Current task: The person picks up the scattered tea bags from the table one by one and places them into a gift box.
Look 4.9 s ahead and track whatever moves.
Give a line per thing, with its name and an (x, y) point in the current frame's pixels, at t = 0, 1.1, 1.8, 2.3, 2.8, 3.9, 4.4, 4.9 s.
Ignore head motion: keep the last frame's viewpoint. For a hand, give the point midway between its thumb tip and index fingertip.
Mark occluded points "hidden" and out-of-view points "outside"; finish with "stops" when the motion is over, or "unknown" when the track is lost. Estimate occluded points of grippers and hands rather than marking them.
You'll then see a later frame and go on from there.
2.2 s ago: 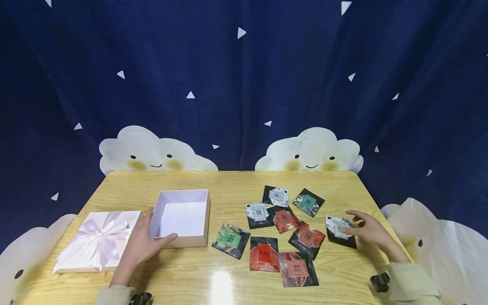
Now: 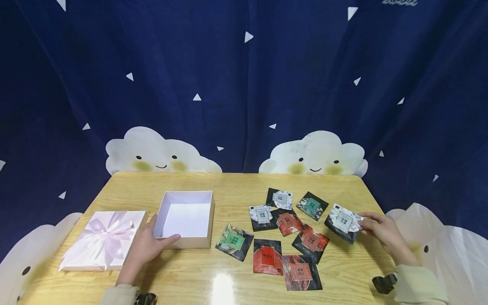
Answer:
white and black tea bag: (344, 224) (308, 207) (283, 200) (268, 195) (251, 191) (204, 203) (190, 210) (188, 222)
right hand: (357, 217) (324, 200) (299, 190) (284, 185) (267, 182) (220, 192) (205, 198) (204, 200)

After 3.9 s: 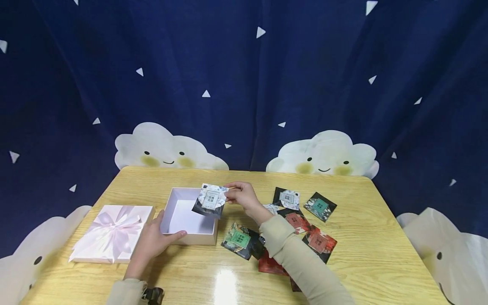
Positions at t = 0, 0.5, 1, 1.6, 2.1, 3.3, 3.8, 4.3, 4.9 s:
white and black tea bag: (210, 201) (197, 207) (195, 219) stops
right hand: (227, 190) (212, 195) (211, 197) (222, 200) (234, 199) (278, 202) (299, 209) (314, 216) (326, 229)

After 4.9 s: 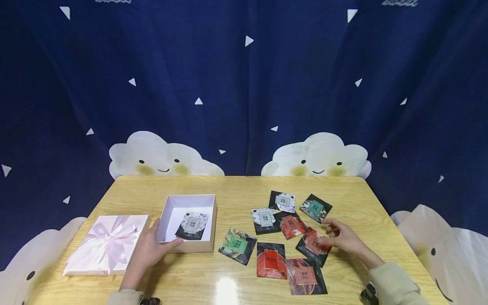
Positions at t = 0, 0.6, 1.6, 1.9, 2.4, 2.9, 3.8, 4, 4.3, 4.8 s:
red and black tea bag: (314, 247) (315, 246) (317, 245) (321, 242) (320, 238) (311, 231) (292, 223) (285, 218) (277, 214) (264, 207)
right hand: (322, 230) (321, 244) (330, 237) (334, 233) (333, 228) (323, 222) (305, 212) (300, 208) (292, 203) (280, 196)

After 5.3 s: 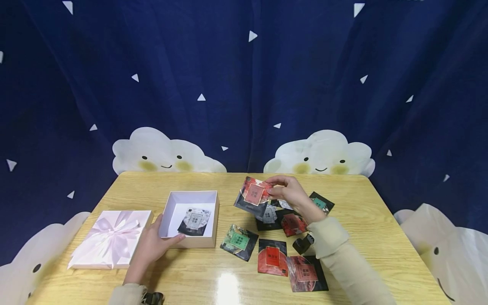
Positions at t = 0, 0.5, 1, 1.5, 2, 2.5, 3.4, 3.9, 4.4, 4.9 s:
red and black tea bag: (253, 197) (237, 193) (219, 197) (202, 205) (192, 212) (196, 217) stops
right hand: (268, 187) (251, 183) (233, 186) (216, 193) (205, 200) (210, 201) (224, 197) (246, 193) (270, 184) (290, 183)

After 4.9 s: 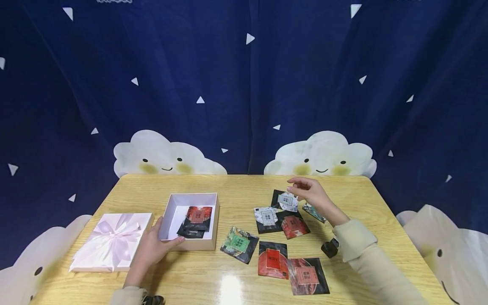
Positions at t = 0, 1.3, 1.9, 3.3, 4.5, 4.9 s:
teal green and black tea bag: (316, 212) (316, 212) (318, 207) (320, 205) (310, 200) (298, 198)
right hand: (290, 185) (323, 197) (324, 205) (334, 198) (323, 194) (312, 191)

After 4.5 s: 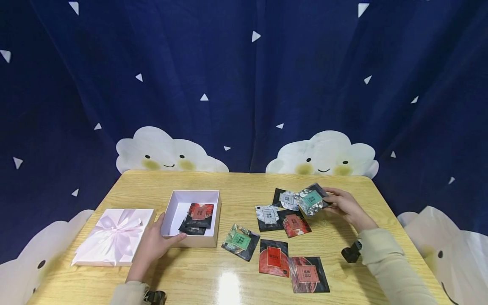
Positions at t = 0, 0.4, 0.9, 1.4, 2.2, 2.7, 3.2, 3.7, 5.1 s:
teal green and black tea bag: (312, 199) (300, 197) (283, 194) (260, 190) (231, 191) (208, 200) (196, 213) (195, 223) (195, 223)
right hand: (325, 193) (314, 190) (295, 187) (273, 182) (243, 182) (220, 192) (209, 201) (219, 199) (271, 192)

